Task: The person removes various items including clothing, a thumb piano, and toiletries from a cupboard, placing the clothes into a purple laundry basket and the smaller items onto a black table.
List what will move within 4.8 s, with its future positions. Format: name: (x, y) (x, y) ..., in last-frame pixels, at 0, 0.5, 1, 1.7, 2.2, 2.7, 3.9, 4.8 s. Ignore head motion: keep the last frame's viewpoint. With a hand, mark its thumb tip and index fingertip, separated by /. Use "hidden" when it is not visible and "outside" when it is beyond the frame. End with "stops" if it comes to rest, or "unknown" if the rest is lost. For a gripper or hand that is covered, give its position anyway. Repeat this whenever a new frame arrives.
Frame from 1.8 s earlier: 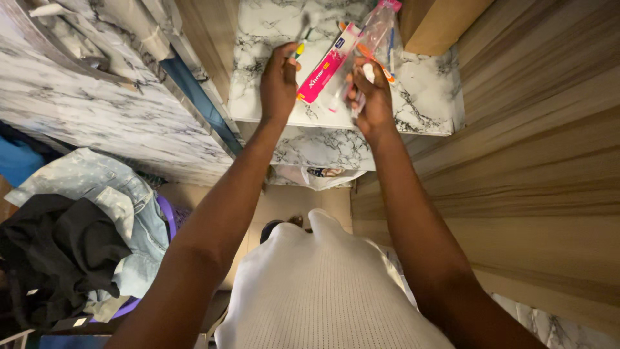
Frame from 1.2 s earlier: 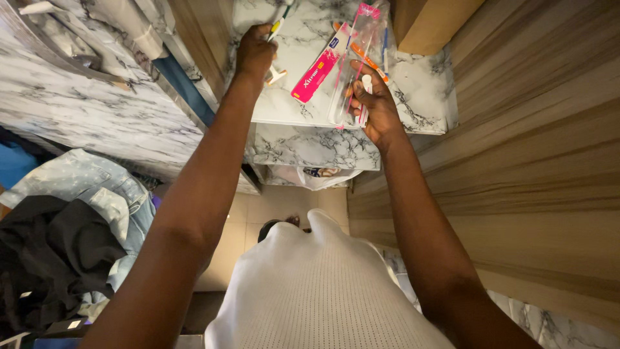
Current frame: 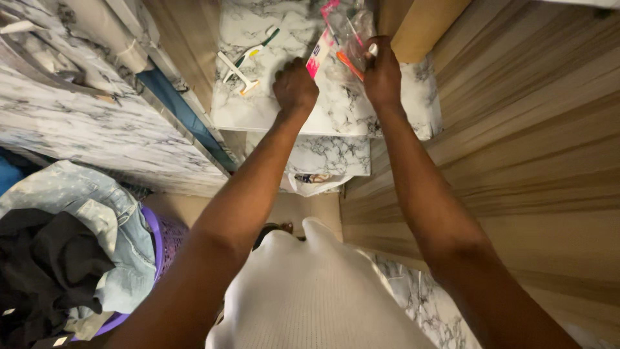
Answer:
pink toothbrush package card: (318, 56) (295, 62) (290, 68) (263, 126) (88, 283) outside outside outside
clear blister pack with pink tip: (347, 39) (342, 33) (335, 36) (271, 88) (112, 252) outside outside outside
orange toothbrush: (351, 66) (345, 43) (331, 51) (229, 140) outside outside outside outside
small white and pink gadget: (373, 50) (368, 46) (360, 48) (311, 115) (173, 248) outside outside outside
left hand: (308, 81)/(301, 70) (300, 84)/(292, 77) (296, 80)/(293, 71) (271, 112)/(273, 92) (103, 251)/(123, 230) outside outside outside
right hand: (369, 56)/(369, 45) (354, 57)/(368, 41) (352, 62)/(360, 41) (308, 131)/(295, 94) (159, 256)/(145, 224) outside outside outside

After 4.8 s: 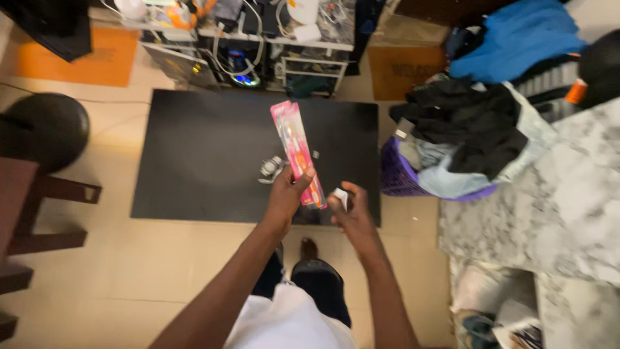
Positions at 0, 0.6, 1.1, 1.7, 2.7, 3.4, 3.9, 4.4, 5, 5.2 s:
pink toothbrush package card: (296, 155) (268, 172) (276, 170) (237, 173) stops
clear blister pack with pink tip: (302, 153) (273, 169) (284, 167) (237, 170) stops
orange toothbrush: (303, 165) (270, 175) (278, 176) hidden hidden hidden hidden hidden hidden hidden
small white and pink gadget: (340, 198) (328, 185) (324, 180) hidden hidden hidden hidden hidden hidden hidden
left hand: (311, 169)/(313, 172) (274, 185)/(268, 182) (272, 186)/(266, 172) (297, 145)/(296, 126) outside outside outside outside outside outside
right hand: (334, 201)/(341, 189) (325, 184)/(326, 179) (323, 178)/(333, 173) (427, 134)/(455, 110) unknown

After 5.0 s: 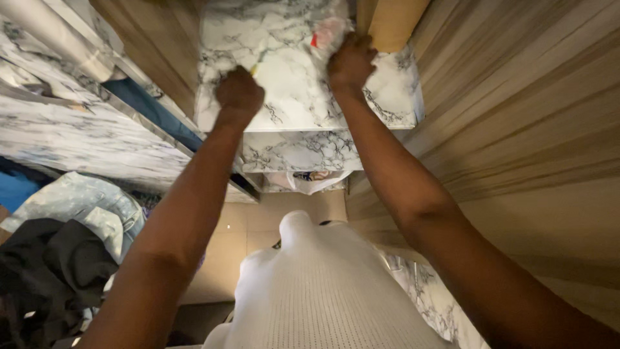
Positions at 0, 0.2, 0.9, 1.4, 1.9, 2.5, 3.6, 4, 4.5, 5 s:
green and white toothbrush: (254, 70) (278, 71) (287, 83) (253, 106) (152, 222) outside outside outside outside hidden
white razor with orange head: (247, 89) (255, 100) (291, 145) (269, 170) (155, 321) outside outside outside outside outside
clear plastic bag: (329, 37) (322, 25) (306, 89) (276, 86) (222, 204) outside outside outside outside outside
long white toothbrush box: (314, 35) (305, 42) (273, 67) (249, 73) (145, 184) outside outside outside outside outside
left hand: (254, 86)/(242, 81) (278, 84)/(266, 82) (290, 99)/(283, 76) (261, 118)/(261, 108) (169, 233)/(164, 207) outside outside outside outside outside
right hand: (341, 53)/(351, 34) (310, 59)/(314, 29) (299, 137)/(306, 106) (296, 125)/(277, 101) (225, 184)/(223, 174) outside outside outside outside outside

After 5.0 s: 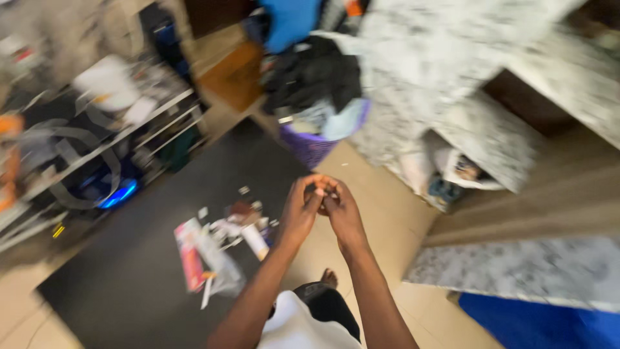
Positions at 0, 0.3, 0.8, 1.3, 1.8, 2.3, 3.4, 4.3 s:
left hand: (320, 190)/(318, 178) (474, 206)/(475, 190) outside outside outside outside outside outside
right hand: (323, 194)/(320, 179) (475, 210)/(475, 188) outside outside outside outside outside outside

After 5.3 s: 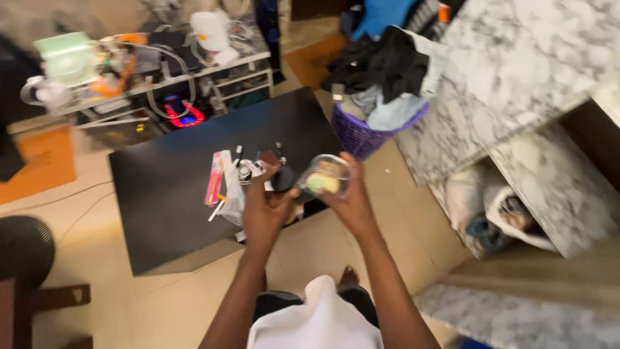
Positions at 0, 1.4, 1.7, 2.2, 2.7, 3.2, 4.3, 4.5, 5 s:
dark jar with black lid: (280, 178) (172, 206) (173, 211) stops
clear container with yellow and green contents: (325, 177) (189, 192) (193, 198) stops
left hand: (297, 190)/(275, 168) (186, 211)/(159, 191) (194, 202)/(167, 189) (292, 205)/(292, 180) (469, 266)/(483, 239) outside outside outside outside
right hand: (319, 189)/(345, 151) (194, 205)/(194, 179) (206, 199)/(216, 169) (294, 190)/(309, 169) (486, 254)/(511, 239) outside outside outside outside

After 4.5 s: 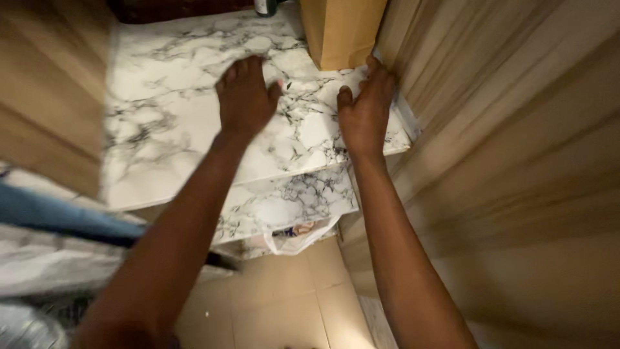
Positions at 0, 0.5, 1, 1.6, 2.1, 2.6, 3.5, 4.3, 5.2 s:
green pump bottle: (264, 7) (256, 12) (257, 11) (276, 27) (240, 37) (239, 43) (74, 345) hidden outside
brown paper bag holding a black sponge: (344, 31) (344, 31) outside (329, 8) (331, 62) (337, 87) (340, 185) outside outside
left hand: (279, 84)/(260, 58) (275, 25)/(233, 6) (277, 23)/outside (289, 35)/(292, 20) (266, 57)/(271, 43) (268, 42)/(263, 66) (219, 256)/(218, 196) unknown
right hand: (345, 91)/(372, 55) (337, 90)/(382, 50) (350, 68)/(360, 50) (351, 39)/(358, 15) (366, 66)/(369, 46) (414, 60)/(394, 45) (396, 182)/(360, 167) outside outside

